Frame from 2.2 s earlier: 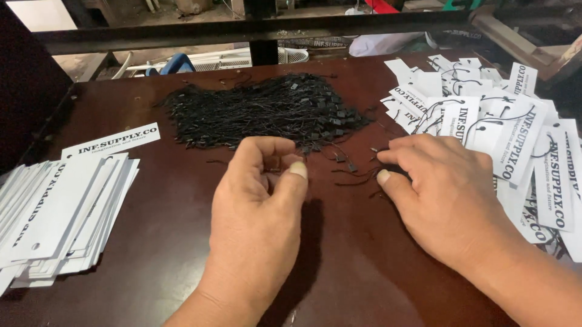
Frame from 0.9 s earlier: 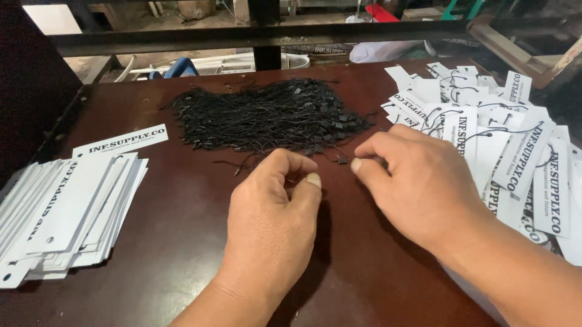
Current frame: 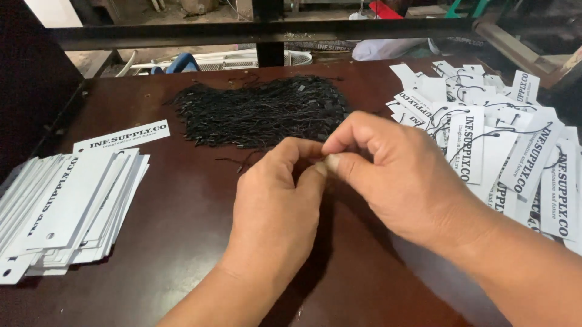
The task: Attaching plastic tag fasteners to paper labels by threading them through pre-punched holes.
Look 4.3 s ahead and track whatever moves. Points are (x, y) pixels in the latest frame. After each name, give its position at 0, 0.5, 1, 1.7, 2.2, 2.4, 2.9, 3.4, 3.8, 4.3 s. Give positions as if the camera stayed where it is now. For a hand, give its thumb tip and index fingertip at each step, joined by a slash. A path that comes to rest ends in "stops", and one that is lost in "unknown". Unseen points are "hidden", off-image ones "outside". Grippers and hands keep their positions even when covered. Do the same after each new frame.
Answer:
black string tag fastener: (325, 161) (380, 164) (367, 175) (327, 171) (319, 190) (317, 191) (322, 195) (336, 180) (334, 187) (336, 191)
left hand: (322, 166)/(332, 160) (264, 146)/(270, 151) (260, 162)/(270, 157) (318, 180)/(321, 163) (312, 182)/(319, 132) (306, 196)/(326, 145) (321, 182)/(319, 123) (330, 172)/(321, 182) (327, 177)/(320, 203) (326, 178)/(315, 208)
right hand: (335, 160)/(329, 161) (448, 161)/(440, 162) (463, 182)/(458, 181) (359, 180)/(344, 161) (319, 192)/(309, 182) (320, 198)/(308, 192) (317, 198)/(323, 218) (341, 182)/(343, 191) (331, 192)/(335, 191) (335, 194)/(339, 201)

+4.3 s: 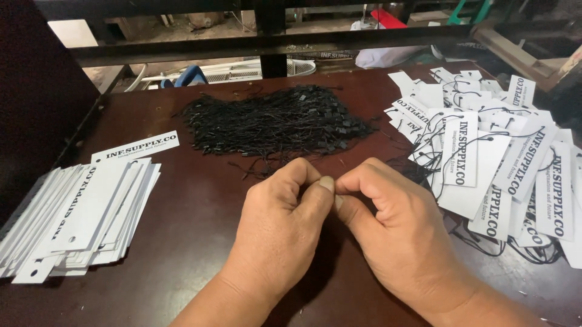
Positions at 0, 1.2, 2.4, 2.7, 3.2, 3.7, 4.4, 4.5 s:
black string tag fastener: (335, 194) (325, 214) (323, 214) (329, 191) (340, 185) (354, 174) stops
white printed paper label: (91, 203) hidden (212, 203) (310, 222) (294, 176) (306, 183) stops
left hand: (325, 182)/(315, 210) (185, 179)/(181, 179) (201, 203)/(204, 180) (278, 192)/(271, 177) (288, 172)/(271, 182) (219, 173)/(215, 181) outside/(203, 326) outside/(232, 323)
right hand: (334, 197)/(338, 204) (341, 195)/(342, 205) (337, 196)/(339, 208) (345, 193)/(345, 204) (347, 187)/(347, 196) (357, 181)/(355, 193) (359, 177)/(360, 189) (358, 177)/(362, 189)

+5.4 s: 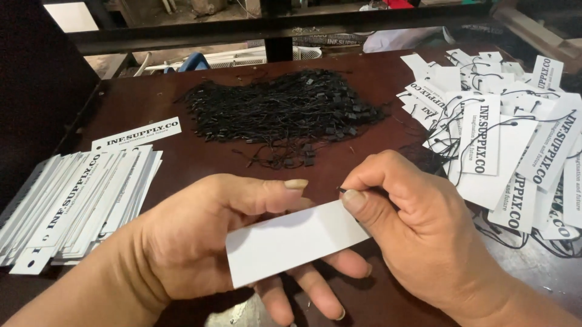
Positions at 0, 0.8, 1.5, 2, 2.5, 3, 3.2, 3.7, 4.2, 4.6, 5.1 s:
black string tag fastener: (342, 190) (360, 167) (361, 164) (364, 169) (357, 177) (342, 183) (339, 160) (351, 165) (361, 146) (396, 112) (494, 85)
white printed paper label: (300, 239) (321, 202) (340, 208) (348, 223) (346, 239) (352, 240) (364, 206) (368, 202) (364, 189) (388, 141) (513, 121)
left hand: (303, 191)/(357, 245) (318, 189)/(342, 157) (345, 210)/(371, 167) (353, 167)/(355, 178) (342, 177)/(341, 194) (330, 176)/(329, 192) (310, 160)/(313, 176) (278, 144)/(267, 159) (270, 138)/(259, 158) (251, 131)/(255, 158) (311, 167)/(314, 173)
right hand: (348, 196)/(352, 200) (366, 173)/(368, 182) (368, 173)/(368, 185) (357, 172)/(366, 187) (357, 184)/(355, 192) (349, 193)/(347, 204) (375, 169)/(374, 184) (379, 168)/(388, 125) (370, 179)/(375, 157) (393, 165)/(399, 126) (515, 112)/(510, 88)

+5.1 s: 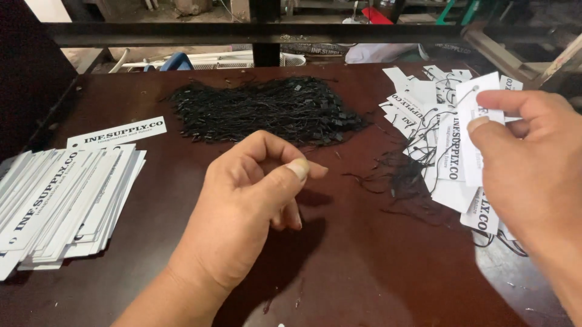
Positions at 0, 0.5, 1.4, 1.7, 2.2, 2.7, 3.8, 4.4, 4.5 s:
black string tag fastener: (464, 97) (462, 111) (459, 138) stops
white printed paper label: (479, 130) (483, 159) stops
black string tag fastener: hidden hidden hidden hidden hidden hidden (290, 168) (323, 160) (323, 157)
left hand: (300, 166)/(302, 172) (231, 140)/(230, 135) (273, 165)/(279, 170) (272, 165)/(278, 170) (247, 156)/(251, 149) (254, 160)/(262, 157) (271, 170)/(276, 170) (301, 159)/(307, 162) (294, 155)/(303, 155)
right hand: (481, 121)/(477, 100) (401, 145)/(385, 127) (320, 193)/(317, 170) (320, 193)/(313, 168) (314, 192)/(314, 154) (316, 190)/(312, 172) (303, 173)/(316, 182) (342, 168)/(344, 182) (352, 167)/(356, 176)

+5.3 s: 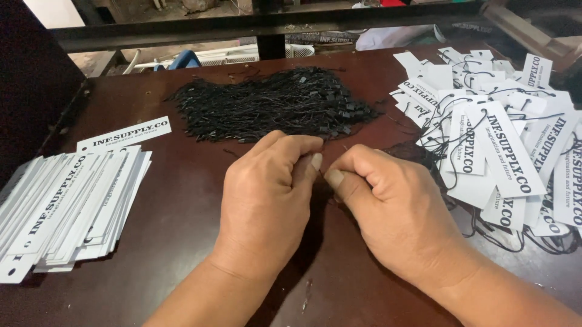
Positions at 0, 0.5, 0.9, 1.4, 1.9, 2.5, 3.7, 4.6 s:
black string tag fastener: (324, 173) (327, 180) (328, 182) (330, 184) (347, 143) (355, 173) (336, 184) (335, 243)
left hand: (312, 158)/(320, 147) (313, 173)/(348, 139) (301, 172)/(331, 124) (296, 185)/(341, 121) (272, 145)/(281, 148) (235, 130)/(242, 123) (322, 167)/(303, 198) (327, 169)/(283, 207)
right hand: (336, 177)/(338, 191) (337, 185)/(332, 127) (338, 177)/(340, 195) (334, 179)/(346, 195) (382, 155)/(365, 171) (369, 181)/(357, 204) (331, 190)/(325, 165) (328, 190)/(342, 201)

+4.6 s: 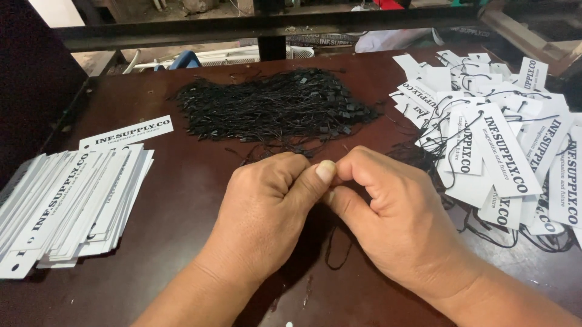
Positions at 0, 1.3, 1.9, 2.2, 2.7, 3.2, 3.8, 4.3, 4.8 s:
black string tag fastener: (335, 238) (337, 237) (338, 238) (338, 238) (338, 238) (337, 239) (362, 243) (365, 248) (369, 245)
white printed paper label: (60, 192) (80, 181) (56, 186) (56, 190) (52, 166) (164, 174) (286, 159) (310, 206) (322, 229)
white printed paper label: hidden hidden (28, 247) (49, 229) stops
left hand: (327, 166)/(284, 203) (97, 191)/(60, 182) (62, 157)/(58, 187) (61, 160)/(64, 171) (52, 181)/(73, 131) (170, 191)/(182, 150) (311, 221)/(268, 124) (298, 201)/(294, 201) (314, 216)/(341, 176)
right hand: (328, 187)/(341, 196) (330, 184)/(337, 201) (333, 185)/(339, 202) (332, 184)/(339, 202) (335, 184)/(339, 198) (332, 183)/(338, 197) (345, 161)/(349, 176) (334, 171)/(341, 185) (346, 167)/(349, 176)

